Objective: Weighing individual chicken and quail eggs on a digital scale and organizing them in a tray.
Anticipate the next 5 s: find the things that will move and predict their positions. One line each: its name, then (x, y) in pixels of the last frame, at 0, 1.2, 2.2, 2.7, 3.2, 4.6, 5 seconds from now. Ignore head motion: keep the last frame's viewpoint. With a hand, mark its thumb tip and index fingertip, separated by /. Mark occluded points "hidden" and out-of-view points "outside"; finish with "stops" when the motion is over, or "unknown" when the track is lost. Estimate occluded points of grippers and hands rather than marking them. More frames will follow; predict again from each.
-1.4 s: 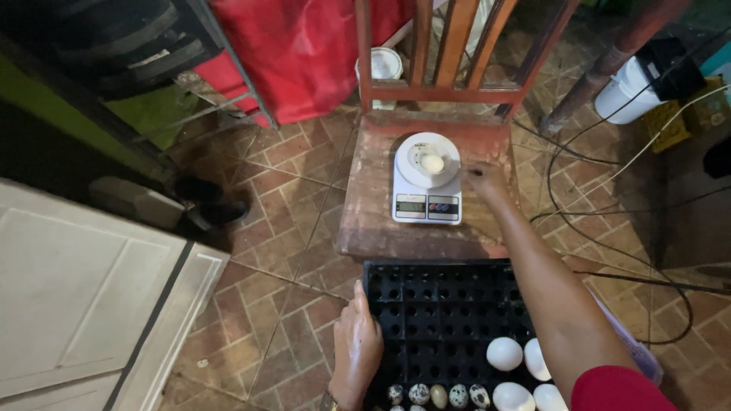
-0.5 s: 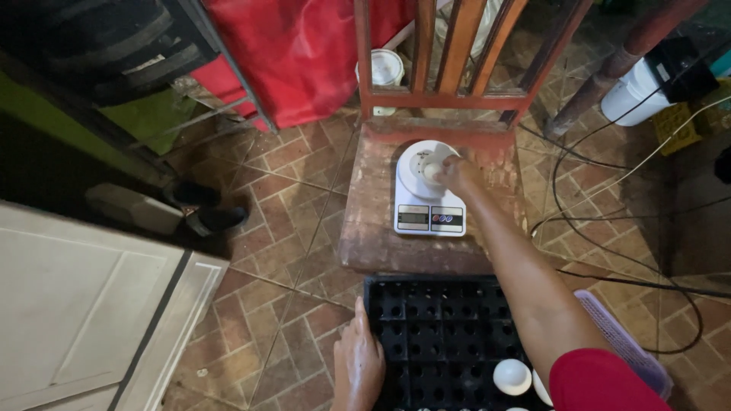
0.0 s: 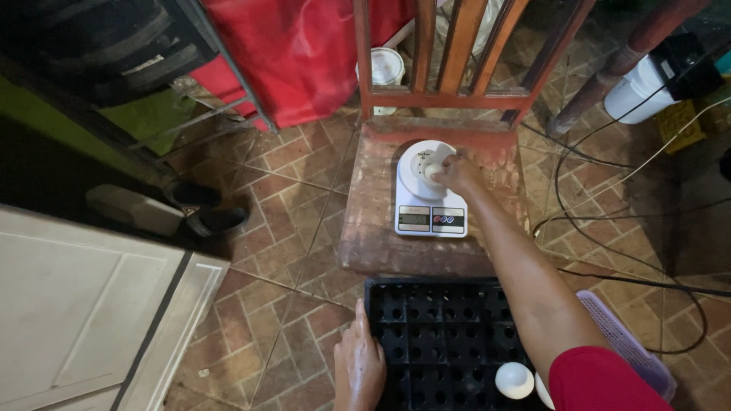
cream-white chicken egg: (434, 172) (434, 172) (439, 166) (419, 252) (395, 313) (387, 313) (387, 314)
black plastic egg tray: (466, 370) (466, 371) (469, 375) (474, 382) (479, 395) stops
left hand: (370, 340)/(359, 301) (370, 339)/(360, 299) (373, 346)/(364, 298) (384, 339)/(369, 299) (394, 346)/(373, 297) (386, 350)/(370, 298) (385, 351)/(369, 297)
right hand: (432, 176)/(443, 165) (428, 176)/(440, 167) (436, 174)/(447, 160) (420, 265)/(422, 240) (397, 326)/(394, 296) (389, 326)/(390, 300) (390, 325)/(390, 298)

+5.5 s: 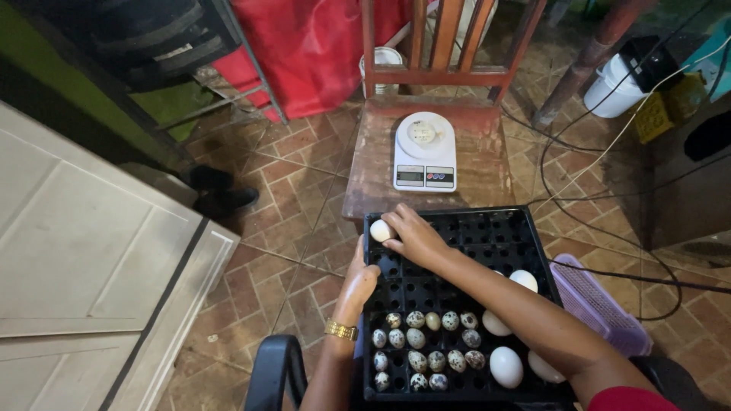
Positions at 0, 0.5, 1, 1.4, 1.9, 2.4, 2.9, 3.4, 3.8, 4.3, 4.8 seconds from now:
white chicken egg: (497, 274) (497, 274) (497, 274) (497, 274) (490, 284) (489, 285) (488, 284) (485, 269) (462, 220) (443, 145) (436, 135)
left hand: (382, 264)/(367, 225) (380, 268)/(367, 229) (382, 272)/(369, 230) (381, 272)/(369, 230) (383, 274)/(370, 231) (380, 273)/(367, 230) (375, 273)/(363, 231) (375, 274)/(364, 234) (378, 272)/(372, 227) (375, 273)/(367, 230) (373, 277)/(366, 233)
right hand: (387, 246)/(382, 221) (389, 244)/(384, 219) (455, 238)/(453, 222) (490, 270)/(484, 257) (495, 296)/(482, 271) (493, 302)/(480, 278) (494, 301)/(481, 279) (489, 284)/(475, 264) (465, 234)/(457, 213) (439, 155)/(442, 141) (431, 144)/(436, 130)

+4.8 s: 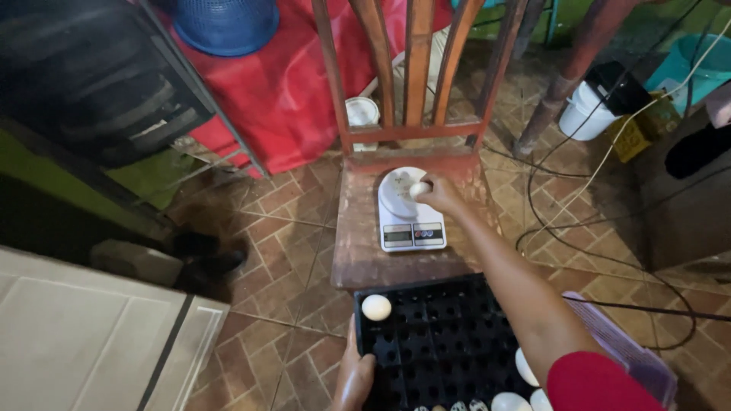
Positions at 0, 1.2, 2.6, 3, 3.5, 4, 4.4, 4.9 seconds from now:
right hand: (416, 199)/(418, 184) (409, 195)/(412, 180) (408, 197)/(411, 183) (407, 198)/(411, 184) (407, 199)/(410, 186) (407, 198)/(411, 184) (415, 185)/(420, 178) (436, 228)/(435, 223)

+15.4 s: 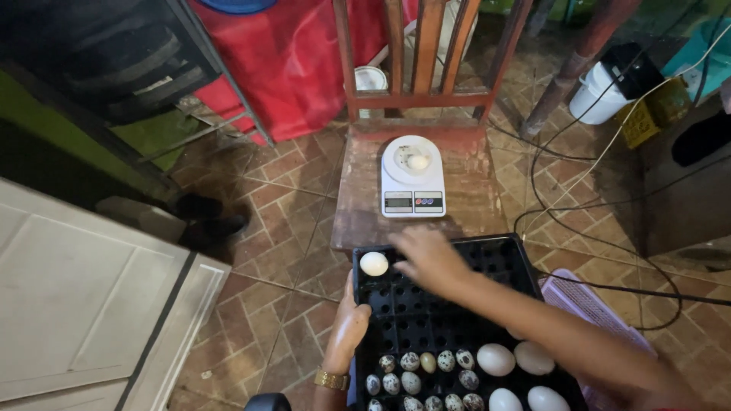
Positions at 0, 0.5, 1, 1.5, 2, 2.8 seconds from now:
right hand: (397, 269)/(391, 240) (373, 276)/(368, 260) (378, 243)/(367, 240) (377, 248)/(365, 244) (376, 276)/(368, 252) (374, 281)/(371, 267)

